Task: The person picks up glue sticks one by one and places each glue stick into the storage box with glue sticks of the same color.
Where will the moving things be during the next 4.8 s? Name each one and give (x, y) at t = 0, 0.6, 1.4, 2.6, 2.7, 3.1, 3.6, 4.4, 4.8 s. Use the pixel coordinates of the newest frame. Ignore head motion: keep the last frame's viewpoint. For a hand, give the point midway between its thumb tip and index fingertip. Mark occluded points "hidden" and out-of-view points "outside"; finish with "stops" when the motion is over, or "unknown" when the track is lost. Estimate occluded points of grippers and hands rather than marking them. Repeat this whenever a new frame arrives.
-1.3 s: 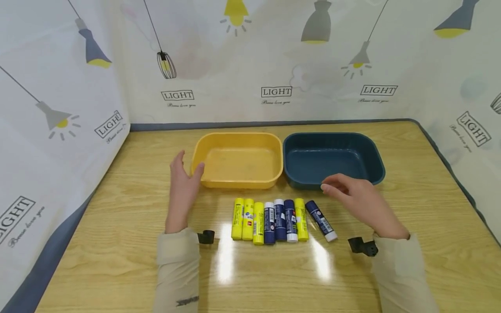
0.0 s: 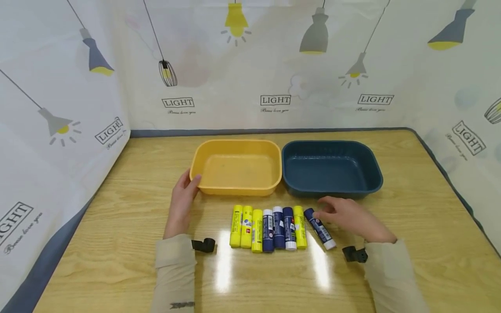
blue glue stick: (319, 229) (320, 228) (321, 228) (322, 223) (323, 223) (322, 223) (324, 208) (329, 173) (331, 168)
right hand: (313, 207) (309, 213) (309, 211) (313, 212) (314, 215) (313, 216) (321, 205) (324, 173) (328, 169)

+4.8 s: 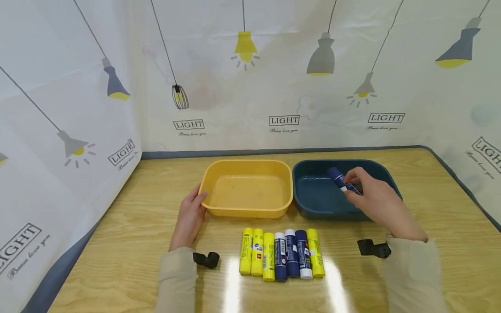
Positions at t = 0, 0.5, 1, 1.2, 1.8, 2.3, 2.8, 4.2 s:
blue glue stick: (345, 185) (361, 181) (361, 182) (361, 185) (358, 190) (357, 191) (354, 191) (353, 191)
right hand: (341, 187) (353, 182) (353, 186) (351, 189) (348, 192) (344, 193) (343, 194) (345, 190)

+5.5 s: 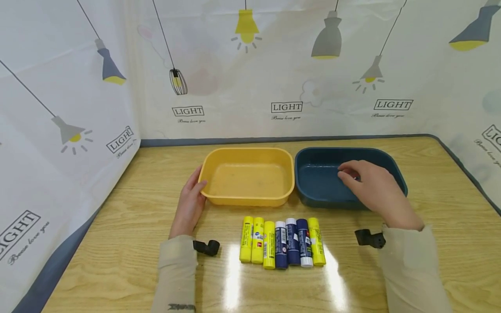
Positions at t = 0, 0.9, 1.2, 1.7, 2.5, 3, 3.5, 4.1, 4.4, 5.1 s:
right hand: (334, 173) (314, 182) (310, 185) (301, 196) (298, 212) (296, 215) (294, 218) (294, 219) (294, 220) (295, 223)

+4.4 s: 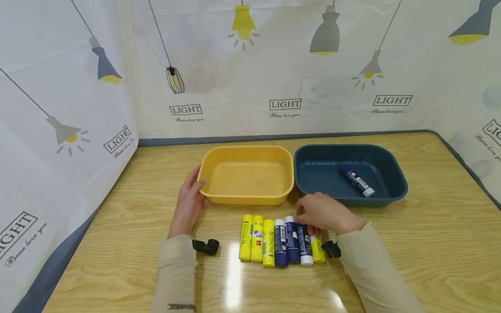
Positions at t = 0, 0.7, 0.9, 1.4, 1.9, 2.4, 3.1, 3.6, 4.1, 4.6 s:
blue glue stick: (304, 241) (304, 242) (304, 242) (304, 242) (304, 242) (305, 241) (304, 242) (304, 240) (304, 235) (309, 230)

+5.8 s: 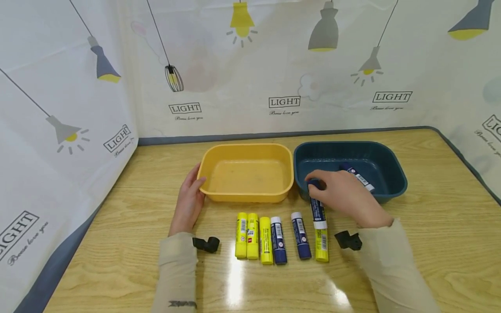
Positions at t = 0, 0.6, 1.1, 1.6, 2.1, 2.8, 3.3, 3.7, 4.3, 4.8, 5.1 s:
blue glue stick: (317, 203) (317, 193) (321, 179) (325, 167) (332, 159) (339, 158) (341, 165) (341, 172) stops
right hand: (305, 184) (314, 175) (326, 165) (334, 161) (341, 160) (344, 167) (345, 176) (345, 179) (343, 179) (338, 179) (336, 179)

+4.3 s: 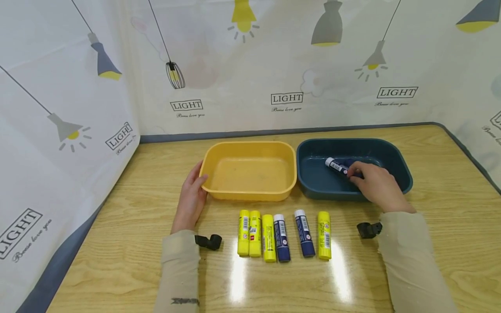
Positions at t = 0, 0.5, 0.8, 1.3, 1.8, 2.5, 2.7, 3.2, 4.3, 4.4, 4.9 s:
blue glue stick: (344, 170) (345, 170) (345, 171) (346, 172) (345, 173) (338, 176) (337, 176) stops
right hand: (346, 177) (342, 177) (340, 177) (341, 178) (341, 178) (336, 181) (336, 181) (337, 178) (332, 166) (329, 166) (316, 171)

